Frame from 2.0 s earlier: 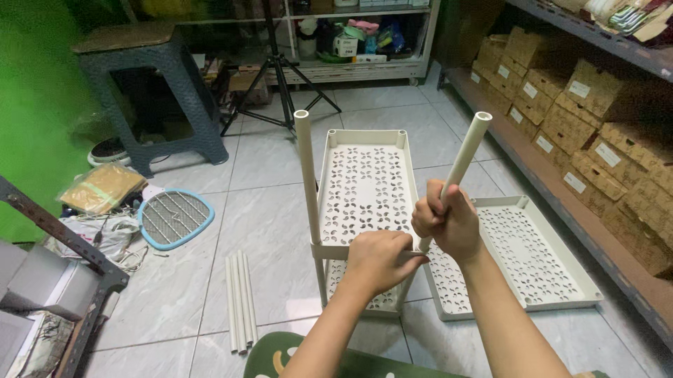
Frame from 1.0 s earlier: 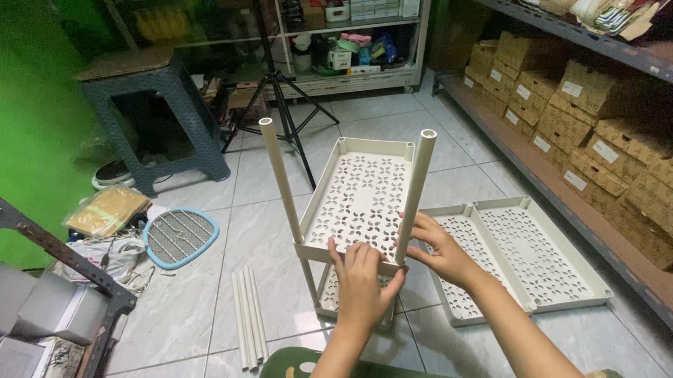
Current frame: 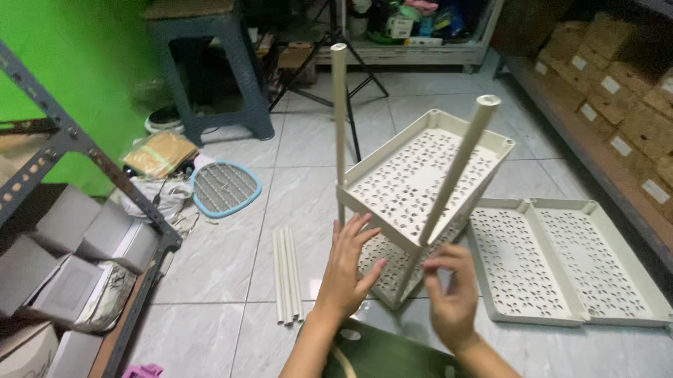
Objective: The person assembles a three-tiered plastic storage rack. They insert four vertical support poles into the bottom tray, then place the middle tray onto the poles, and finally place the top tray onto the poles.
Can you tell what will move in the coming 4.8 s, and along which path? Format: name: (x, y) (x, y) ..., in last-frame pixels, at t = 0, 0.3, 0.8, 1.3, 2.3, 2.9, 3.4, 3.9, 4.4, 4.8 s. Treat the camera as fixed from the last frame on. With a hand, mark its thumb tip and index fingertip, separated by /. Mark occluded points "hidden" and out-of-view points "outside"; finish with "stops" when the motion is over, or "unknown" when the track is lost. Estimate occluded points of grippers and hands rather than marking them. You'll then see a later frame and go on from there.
white plastic rack frame with trays: (421, 184) (421, 184) (421, 184) (421, 184) (421, 184) (421, 184) (421, 184) (431, 184) (414, 191) (411, 195)
white plastic support pole: (455, 171) (455, 171) (455, 171) (455, 171) (455, 171) (455, 171) (455, 171) (432, 182) (351, 175) (349, 178)
white plastic support pole: hidden hidden (293, 269) (292, 270) (288, 223) (399, 199) (569, 194) (537, 185) (513, 186) (513, 182)
left hand: (383, 261)/(375, 229) (306, 269)/(299, 250) (291, 286)/(282, 264) (293, 289)/(287, 271) (310, 267)/(305, 246) (394, 271)/(385, 236) (504, 266)/(504, 233) (475, 225)/(475, 198) (427, 229)/(433, 213) (467, 219)/(470, 202)
right hand: (426, 273)/(429, 262) (331, 271)/(333, 256) (305, 271)/(312, 260) (299, 277)/(309, 267) (304, 239)/(306, 227) (394, 241)/(391, 215) (515, 235)/(514, 202) (503, 215)/(506, 191) (484, 215)/(482, 193) (485, 214)/(484, 193)

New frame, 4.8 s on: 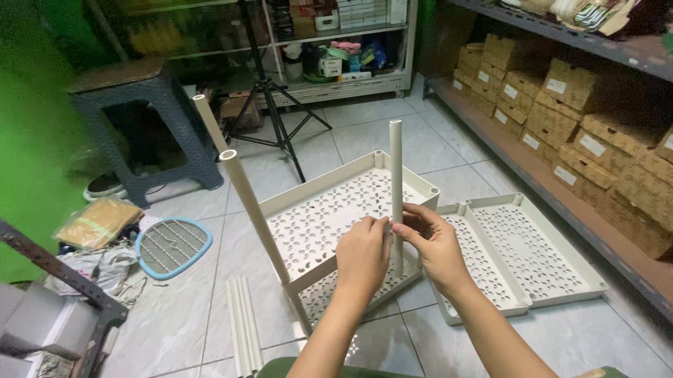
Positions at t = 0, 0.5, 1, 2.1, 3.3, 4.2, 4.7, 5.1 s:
white plastic rack frame with trays: (339, 220) (340, 224) (340, 222) (332, 214) (330, 213) stops
white plastic support pole: (258, 218) (223, 207) (218, 188) (206, 152) stops
white plastic support pole: (396, 197) (412, 201) (416, 183) (416, 173) (400, 183) stops
left hand: (387, 235)/(387, 219) (378, 247)/(377, 243) (411, 256)/(407, 247) (395, 269)/(382, 258) (402, 266)/(378, 253) (403, 268)/(378, 255) stops
right hand: (397, 228)/(395, 208) (401, 233)/(410, 215) (407, 223)/(417, 203) (412, 205)/(410, 187) (402, 205)/(397, 201) (424, 174)/(400, 206) (417, 188)/(394, 214) (417, 180)/(404, 217)

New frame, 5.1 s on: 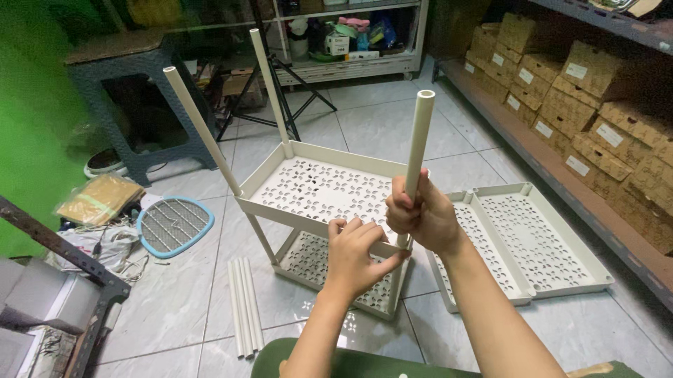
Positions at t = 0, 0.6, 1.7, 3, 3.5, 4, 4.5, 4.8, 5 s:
white plastic rack frame with trays: (331, 200) (332, 196) (330, 197) (329, 198) (349, 190) (364, 188) (350, 187) (345, 188) (343, 189)
white plastic support pole: (204, 132) (204, 132) (204, 132) (204, 132) (232, 107) (272, 83) (280, 81) (301, 71) (311, 80)
white plastic support pole: (413, 171) (414, 170) (413, 170) (409, 167) (388, 175) (351, 169) (310, 170) (268, 164) (257, 163)
left hand: (408, 257)/(380, 248) (402, 257)/(380, 247) (403, 257)/(380, 247) (402, 250)/(387, 237) (383, 257)/(368, 245) (370, 252)/(348, 223) (344, 256)/(352, 235) (360, 256)/(363, 231) (361, 253)/(360, 230)
right hand: (429, 168)/(413, 206) (426, 180)/(404, 205) (429, 180)/(407, 211) (406, 228)/(405, 211) (391, 245)/(405, 232) (365, 242)/(383, 232) (392, 235)/(400, 225) (369, 247)/(373, 232) (379, 249)/(382, 225)

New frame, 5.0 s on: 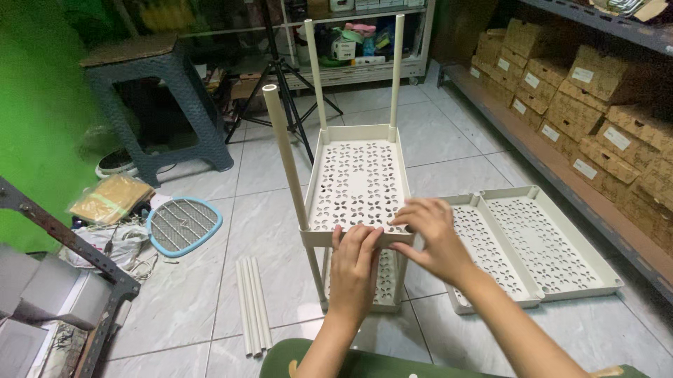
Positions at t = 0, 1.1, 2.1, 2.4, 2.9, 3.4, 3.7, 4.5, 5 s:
white plastic support pole: hidden hidden (257, 303) (254, 291) (252, 257) (342, 202) (411, 169) (424, 159) (410, 164)
left hand: (376, 251)/(376, 228) (272, 289)/(260, 268) (254, 319)/(242, 301) (253, 315)/(240, 298) (250, 298)/(242, 276) (339, 275)/(327, 231) (386, 255)/(375, 218) (398, 254)/(393, 229) (398, 251)/(392, 231)
right hand: (394, 246)/(397, 223) (292, 280)/(289, 263) (253, 309)/(268, 303) (257, 296)/(266, 296) (252, 271)/(257, 265) (344, 231)/(341, 217) (411, 194)/(403, 184) (425, 182)/(412, 171) (411, 191)/(402, 181)

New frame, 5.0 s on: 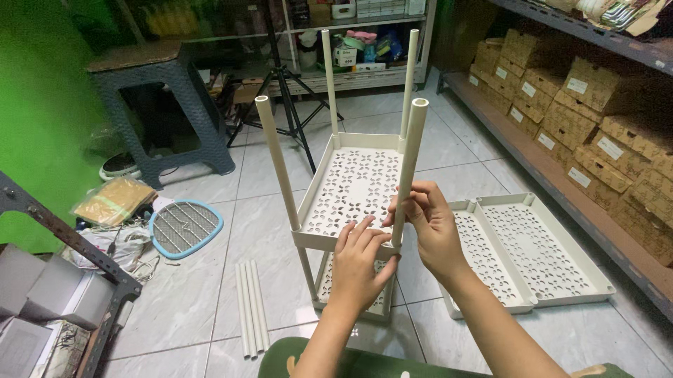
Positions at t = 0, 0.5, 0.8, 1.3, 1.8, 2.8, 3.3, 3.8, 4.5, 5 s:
right hand: (407, 201)/(399, 191) (414, 178)/(396, 197) (425, 163)/(412, 203) (414, 181)/(389, 196) (419, 169)/(403, 207) (415, 183)/(406, 222) (407, 158)/(398, 187) (425, 157)/(413, 193) (416, 180)/(397, 202) (423, 173)/(405, 208)

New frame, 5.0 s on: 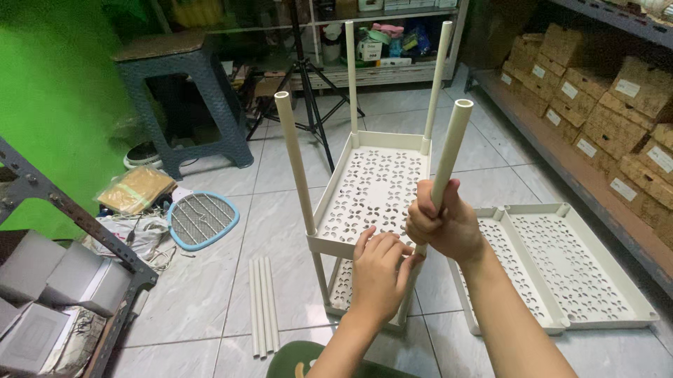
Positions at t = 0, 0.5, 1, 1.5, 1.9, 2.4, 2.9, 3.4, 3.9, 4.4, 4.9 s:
white plastic support pole: (441, 181) (440, 182) (438, 183) (434, 181) (413, 228) stops
white perforated plastic tray: (575, 265) (575, 265) (575, 265) (575, 265) (575, 265) (575, 265) (572, 260) (560, 266) (565, 268) (559, 249) (526, 233)
left hand: (415, 257)/(410, 254) (432, 270)/(408, 255) (424, 268)/(408, 255) (421, 265)/(409, 234) (497, 301)/(468, 259) (590, 305)/(574, 271) (572, 322)/(577, 303) (562, 324)/(556, 312) (569, 326)/(569, 316) (573, 287)/(559, 268) (516, 282)/(506, 276)
right hand: (460, 178)/(437, 215) (458, 183)/(431, 213) (444, 210)/(415, 221) (430, 230)/(421, 219) (500, 247)/(503, 227) (602, 273)/(606, 261) (575, 310)/(581, 295) (591, 313)/(598, 296) (617, 338)/(612, 317) (618, 312)/(616, 295) (552, 285)/(560, 277)

